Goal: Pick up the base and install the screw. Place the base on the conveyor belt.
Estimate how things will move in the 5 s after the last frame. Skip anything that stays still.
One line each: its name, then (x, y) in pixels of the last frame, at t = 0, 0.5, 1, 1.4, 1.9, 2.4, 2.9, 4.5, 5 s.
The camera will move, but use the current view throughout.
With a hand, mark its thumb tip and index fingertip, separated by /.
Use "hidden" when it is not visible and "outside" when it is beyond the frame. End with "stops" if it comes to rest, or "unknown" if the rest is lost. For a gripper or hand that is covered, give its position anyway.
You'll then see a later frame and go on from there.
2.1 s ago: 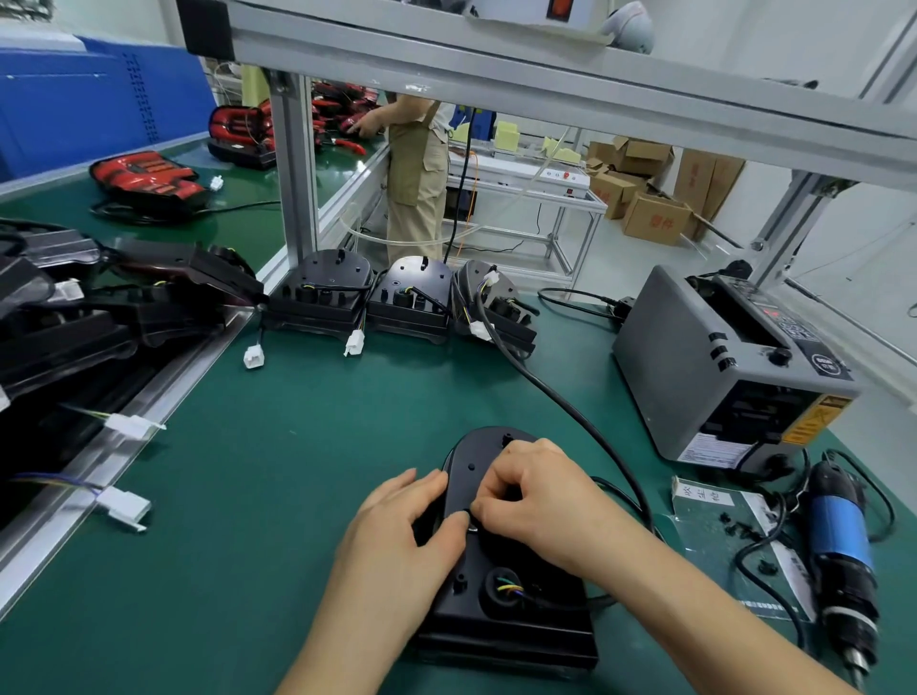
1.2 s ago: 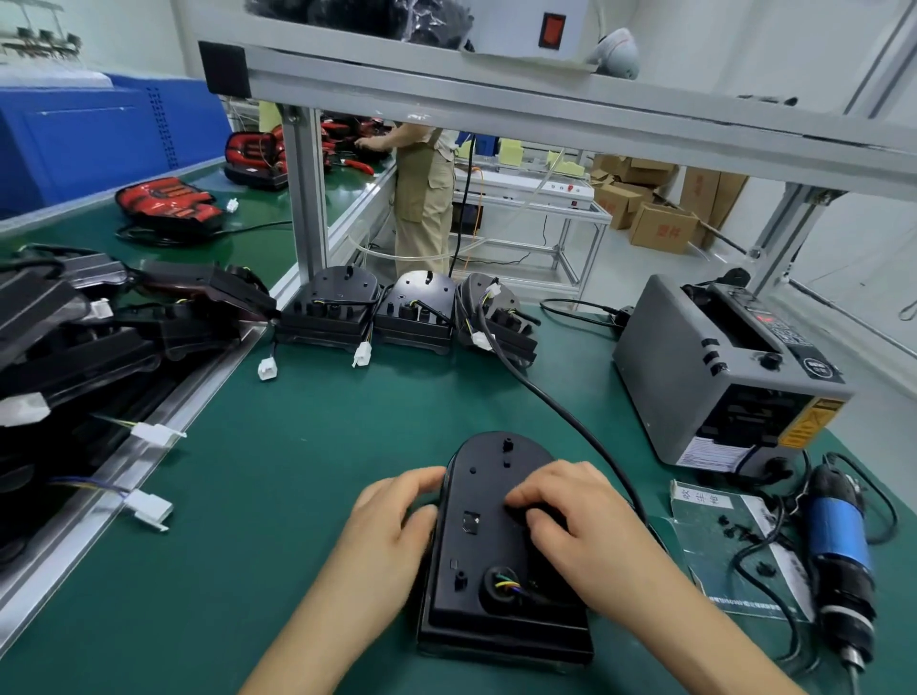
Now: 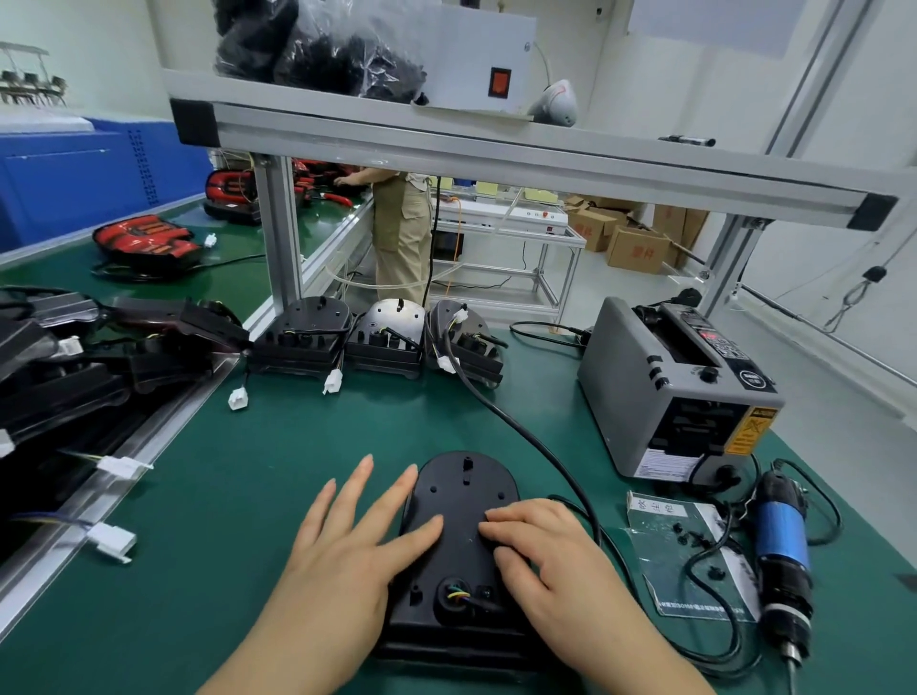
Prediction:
black lamp base with cable: (461, 562) (463, 563) (460, 558) (460, 558) (460, 558) (462, 564) (468, 553) (69, 241) (57, 248)
left hand: (346, 617)/(436, 535) (360, 601)/(438, 534) (385, 483)/(415, 420) (445, 382)/(456, 333) (362, 397)/(357, 438) (376, 530)/(375, 557) (434, 535)/(410, 475) (103, 265)/(77, 283) unknown
right hand: (489, 541)/(465, 514) (564, 514)/(574, 506) (575, 475)/(560, 488) (586, 501)/(567, 507) (564, 508)/(547, 494) (528, 517)/(545, 529) (499, 505)/(514, 531) (400, 488)/(386, 472) unknown

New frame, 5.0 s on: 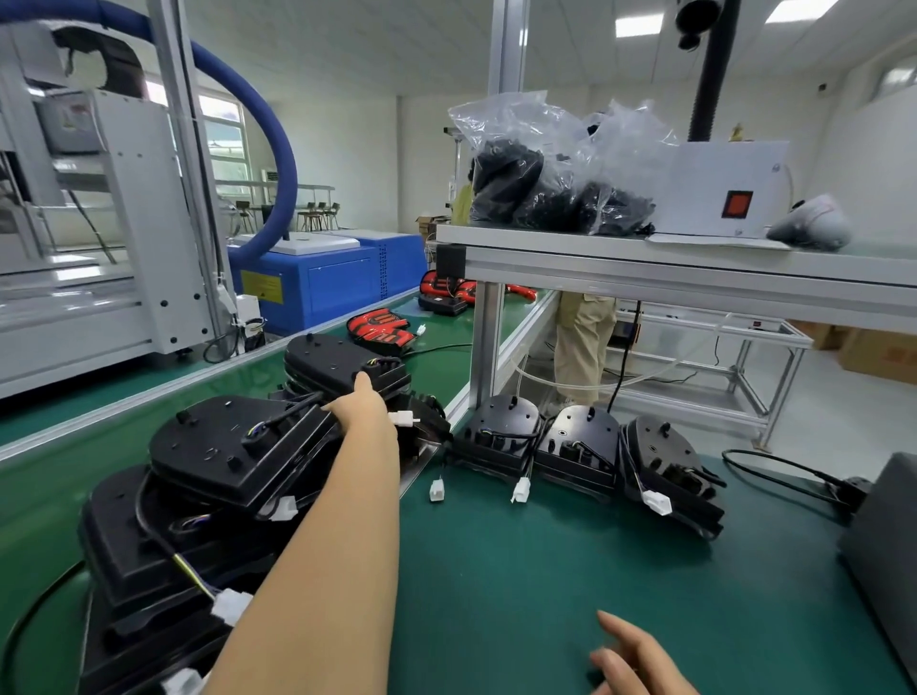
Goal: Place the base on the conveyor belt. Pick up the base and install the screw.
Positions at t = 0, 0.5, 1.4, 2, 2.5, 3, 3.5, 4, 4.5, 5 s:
black lamp base with cable: (350, 360) (343, 366) (401, 416) stops
black lamp base with cable: (673, 473) (673, 473) (668, 472) (699, 505) (698, 607) outside outside outside stops

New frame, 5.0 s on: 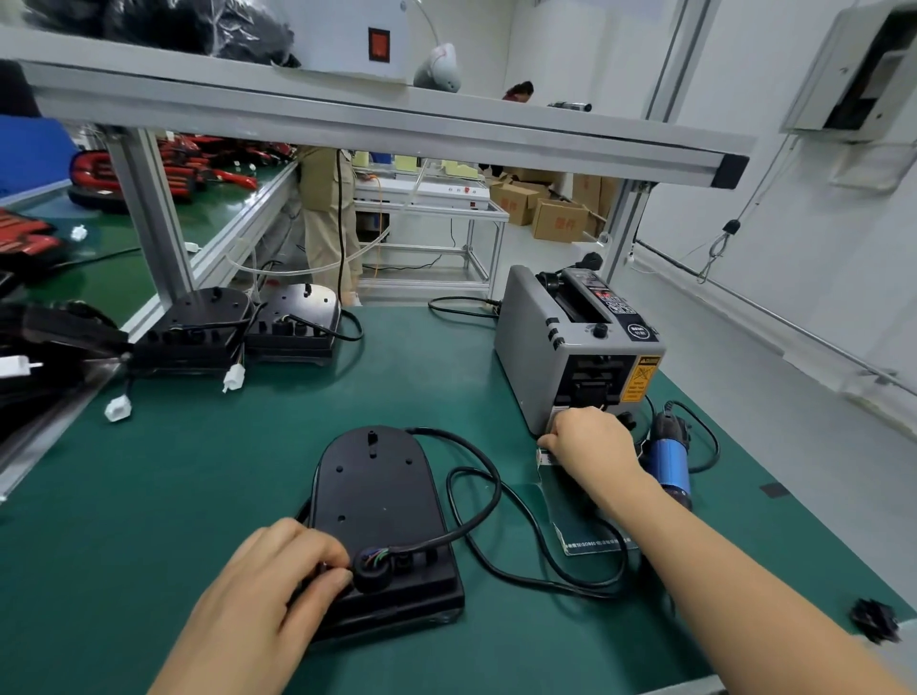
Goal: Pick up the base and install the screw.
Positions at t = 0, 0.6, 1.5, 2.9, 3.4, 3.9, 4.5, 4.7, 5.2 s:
small black screw clip: hidden hidden hidden (527, 443) (449, 497) (430, 516) (434, 558) (422, 556) (418, 534)
left hand: (345, 590)/(347, 586) (345, 587)/(347, 583) (344, 587)/(346, 586) (388, 546)/(385, 545) (434, 510)/(436, 497) (424, 513)/(429, 526) (375, 547)/(386, 534) (401, 554)/(404, 547) (399, 553)/(403, 561)
right hand: (542, 434)/(559, 442) (561, 431)/(560, 425) (543, 440)/(557, 449) (528, 444)/(519, 436) (453, 498)/(442, 502) (414, 544)/(421, 518) (427, 573)/(441, 584) (420, 567)/(434, 577) (408, 560)/(435, 535)

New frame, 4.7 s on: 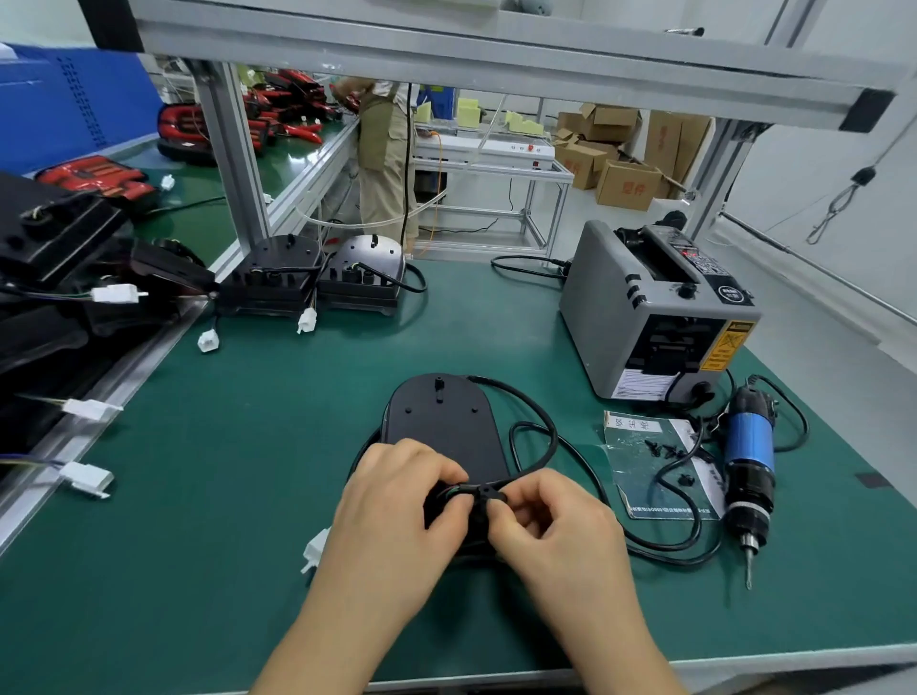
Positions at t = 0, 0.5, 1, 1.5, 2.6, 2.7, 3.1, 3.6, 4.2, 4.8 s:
small black screw clip: (489, 497) (486, 476) (477, 480) (477, 478) (480, 476) (480, 476) (479, 475) (479, 475) (478, 475) hidden
left hand: (469, 492)/(473, 486) (467, 492)/(473, 498) (473, 500)/(475, 474) (477, 493)/(475, 497) (481, 485)/(474, 499) (480, 485)/(474, 498) (480, 488)/(475, 494) (487, 486)/(478, 496) (482, 489)/(472, 496) (471, 490)/(481, 489)
right hand: (487, 507)/(501, 518) (475, 499)/(503, 479) (475, 479)/(472, 484) (476, 471)/(483, 499) (551, 446)/(554, 444) (515, 454)/(513, 447) (466, 489)/(482, 486) (465, 483)/(492, 487) (478, 482)/(476, 472) (481, 476)/(482, 484)

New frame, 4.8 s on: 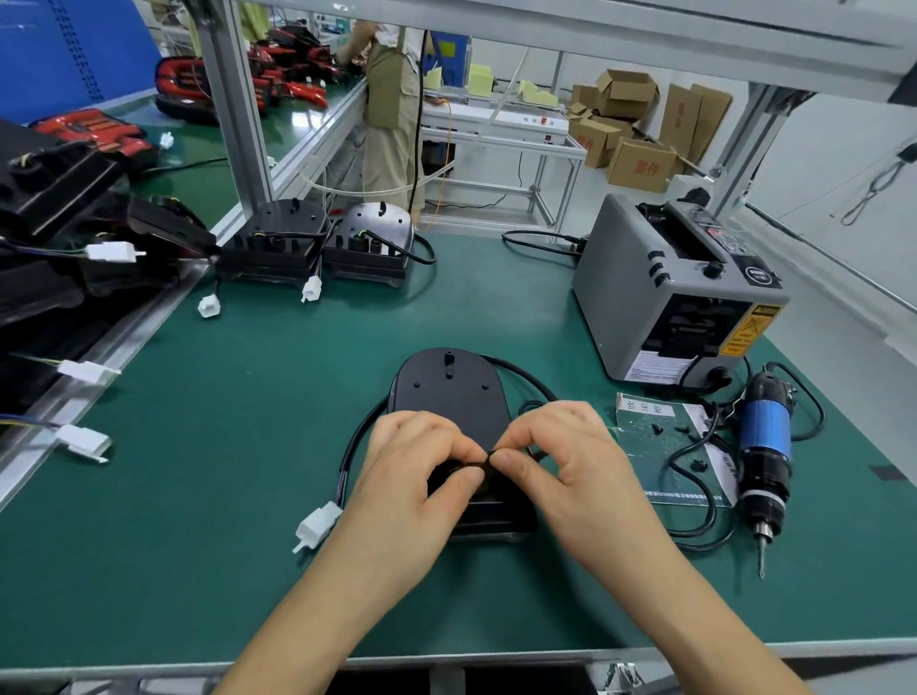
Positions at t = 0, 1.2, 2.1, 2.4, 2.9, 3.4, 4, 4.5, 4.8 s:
blue and black electric screwdriver: (765, 443) (765, 443) (765, 443) (765, 443) (765, 443) (765, 443) (765, 443) (774, 452) (845, 403)
left hand: (482, 468)/(494, 468) (466, 484)/(471, 495) (496, 486)/(474, 470) (477, 491)/(473, 488) (478, 486)/(474, 485) stops
right hand: (492, 455)/(493, 462) (470, 468)/(491, 471) (472, 466)/(480, 461) (470, 468)/(485, 460) (466, 466)/(483, 461) (467, 462)/(481, 459) (731, 385)/(758, 410) (727, 428)/(760, 430) (812, 354)/(786, 370)

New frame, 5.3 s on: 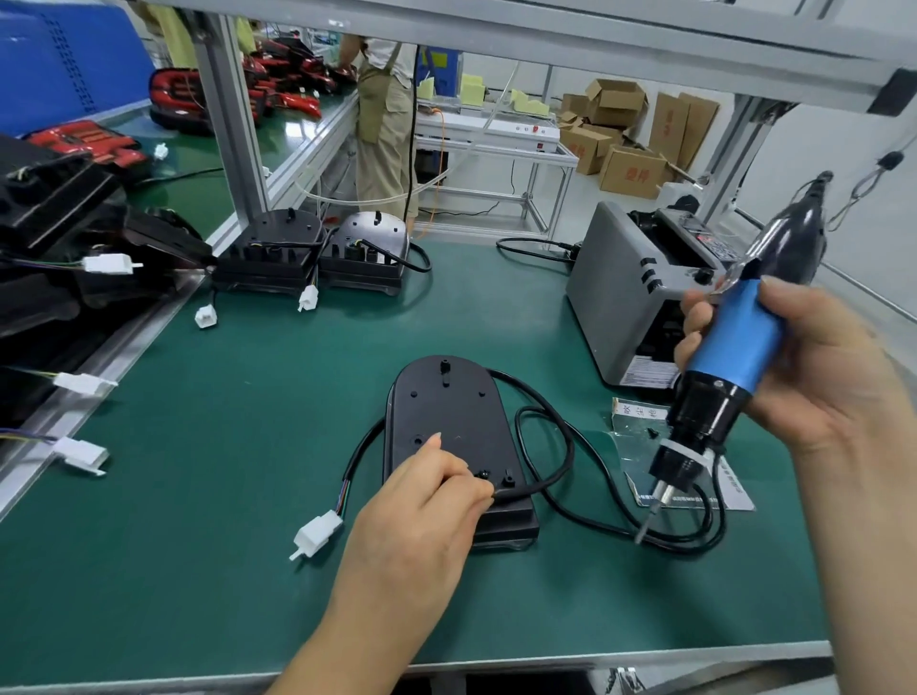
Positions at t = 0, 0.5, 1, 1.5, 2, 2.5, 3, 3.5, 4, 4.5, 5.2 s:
blue and black electric screwdriver: (735, 348) (648, 276) (596, 278) (555, 281) (536, 284) (528, 291) (525, 301) (582, 265) (813, 392) (785, 420) (780, 424)
left hand: (470, 491)/(473, 492) (470, 492)/(474, 492) (470, 492)/(472, 491) (468, 493)/(473, 490) (465, 494)/(470, 491) (466, 487)/(467, 490) (469, 482)/(467, 487) (471, 486)/(471, 484) (472, 487)/(473, 480) (481, 488)/(472, 476) (496, 475)/(477, 473)
right hand: (751, 284)/(727, 284) (677, 207)/(642, 214) (625, 189)/(604, 195) (576, 192)/(562, 193) (526, 180)/(534, 198) (516, 190)/(529, 214) (502, 193)/(527, 209) (587, 162)/(589, 175) (807, 333)/(797, 363) (753, 369)/(760, 399) (770, 380)/(784, 399)

